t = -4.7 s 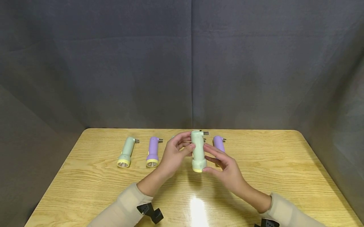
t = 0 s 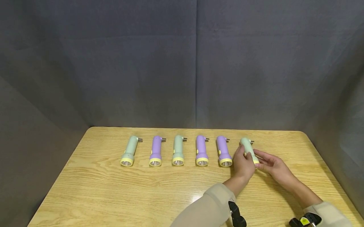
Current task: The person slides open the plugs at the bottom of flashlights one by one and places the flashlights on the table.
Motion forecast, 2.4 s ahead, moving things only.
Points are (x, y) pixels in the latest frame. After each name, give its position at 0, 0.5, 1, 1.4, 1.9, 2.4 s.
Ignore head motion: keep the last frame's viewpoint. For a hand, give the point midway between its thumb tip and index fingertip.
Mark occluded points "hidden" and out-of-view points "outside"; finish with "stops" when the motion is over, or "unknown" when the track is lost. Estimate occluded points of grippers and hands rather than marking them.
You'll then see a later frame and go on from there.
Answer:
left hand: (244, 146) (243, 146) (243, 145) (243, 145) (243, 143) (243, 132)
right hand: (251, 154) (249, 153) (249, 154) (249, 154) (249, 154) (260, 145)

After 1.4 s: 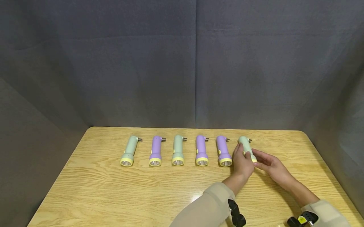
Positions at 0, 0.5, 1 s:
left hand: (243, 145) (243, 143) (243, 132)
right hand: (249, 153) (249, 154) (259, 145)

